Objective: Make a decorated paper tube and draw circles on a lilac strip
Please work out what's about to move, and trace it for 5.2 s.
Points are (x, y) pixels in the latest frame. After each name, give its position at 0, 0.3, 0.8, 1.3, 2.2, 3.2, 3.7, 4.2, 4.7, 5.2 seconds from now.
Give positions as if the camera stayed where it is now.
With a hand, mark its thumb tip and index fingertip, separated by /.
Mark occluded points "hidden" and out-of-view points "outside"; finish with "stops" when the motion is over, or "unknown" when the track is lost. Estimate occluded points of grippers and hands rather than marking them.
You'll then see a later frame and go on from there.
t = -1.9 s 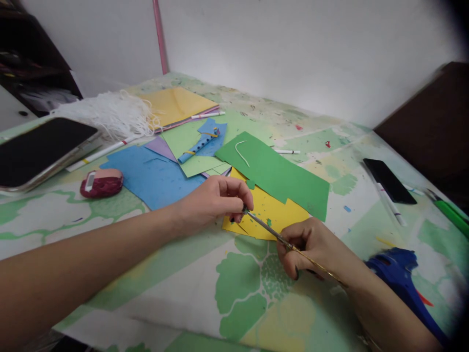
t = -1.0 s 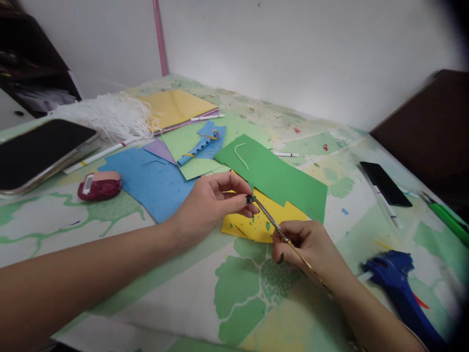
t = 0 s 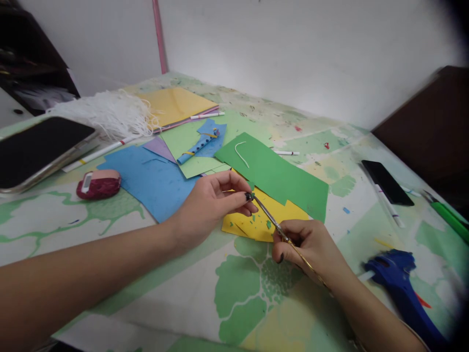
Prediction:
gold-handled scissors: (284, 237) (284, 237) (284, 237) (286, 238) (289, 207) (307, 229) stops
tiny green paper cutout: (252, 196) (252, 196) (252, 197) (253, 198) (252, 195) (263, 223) (261, 225) (264, 224) stops
left hand: (254, 197)/(249, 193) (255, 198)/(250, 193) (255, 198)/(250, 194) (254, 198)/(251, 195) (254, 196)/(249, 193) (260, 231)/(262, 220) (261, 233)/(264, 223) (264, 231)/(262, 220) (264, 224)/(263, 219) (262, 222)/(265, 218)
right hand: (260, 249)/(284, 258) (260, 249)/(285, 258) (260, 249)/(283, 258) (259, 251)/(283, 257) (292, 217)/(285, 204) (258, 217)/(260, 217) (259, 217)/(261, 216) (261, 215)/(264, 216) (260, 214)/(261, 215) (260, 215)/(261, 214)

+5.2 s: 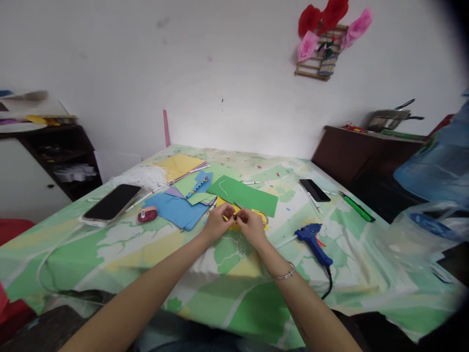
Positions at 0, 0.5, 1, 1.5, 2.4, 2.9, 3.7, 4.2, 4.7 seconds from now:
left hand: (234, 217)/(235, 214) (232, 216)/(233, 213) (234, 216)/(232, 214) (236, 216)/(234, 214) (235, 216)/(225, 211) (236, 216)/(227, 211) (235, 217)/(229, 212) (233, 219)/(233, 216) (233, 218)/(233, 214)
right hand: (233, 214)/(235, 216) (232, 215)/(234, 216) (232, 216)/(233, 218) (233, 217)/(232, 219) (232, 216)/(232, 217) (237, 217)/(232, 218) (255, 218)/(251, 215) (312, 248)/(319, 239) (311, 245)/(315, 241)

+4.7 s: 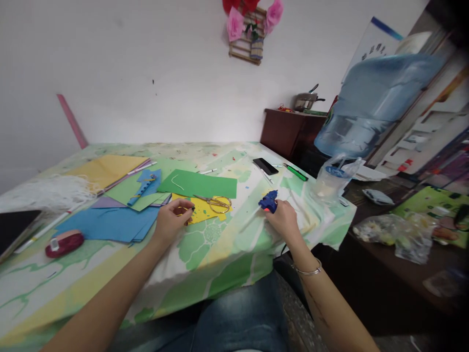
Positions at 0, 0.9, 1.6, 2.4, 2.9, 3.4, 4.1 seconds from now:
tiny green paper cutout: (194, 208) (222, 235) (221, 244) (222, 245) hidden hidden (219, 245)
blue hot glue gun: (272, 204) (273, 236) (272, 241) (272, 241) (271, 241) (272, 241) hidden
left hand: (193, 210)/(192, 207) (215, 248)/(211, 256) (207, 269)/(213, 258) (207, 273)/(213, 269) unknown
right hand: (269, 211)/(272, 207) (268, 251)/(265, 252) (269, 260)/(266, 254) (269, 261)/(267, 257) (269, 262)/(264, 257) (267, 261)/(263, 253) unknown

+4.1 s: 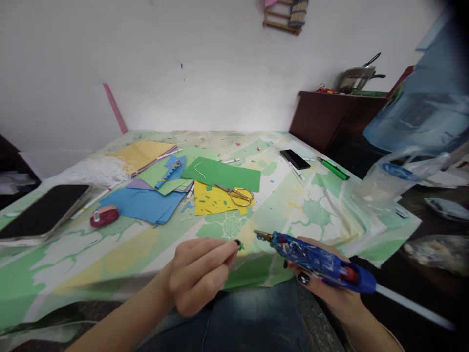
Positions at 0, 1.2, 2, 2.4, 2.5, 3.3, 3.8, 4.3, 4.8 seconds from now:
tiny green paper cutout: (240, 246) (134, 185) (173, 173) (205, 164) (202, 165) (193, 165) (196, 166) stops
decorated blue paper tube: (168, 174) (154, 177) (170, 160) (198, 160) (202, 160) (192, 162) (195, 164) stops
left hand: (229, 262)/(224, 273) (133, 186)/(116, 193) (173, 176)/(155, 181) (204, 164)/(189, 170) (203, 165)/(188, 172) (194, 167)/(179, 174) (196, 165)/(184, 173) (189, 161)/(190, 167) (189, 163)/(193, 166)

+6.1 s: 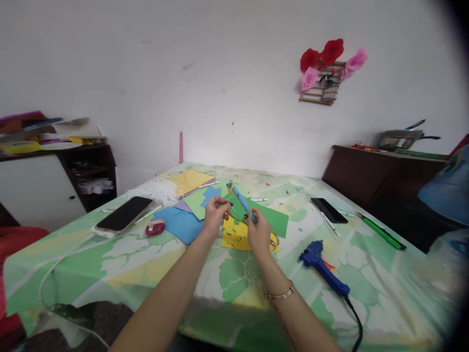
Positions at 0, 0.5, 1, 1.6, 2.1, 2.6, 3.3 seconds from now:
decorated blue paper tube: (243, 200) (235, 202) (240, 205) (240, 206) (240, 205) (242, 207) (243, 214)
left hand: (229, 199)/(229, 199) (238, 202)/(239, 206) (244, 207)/(242, 212) (245, 209)/(243, 213) (245, 210)/(244, 214) (245, 210)/(244, 213) (249, 218)/(242, 211)

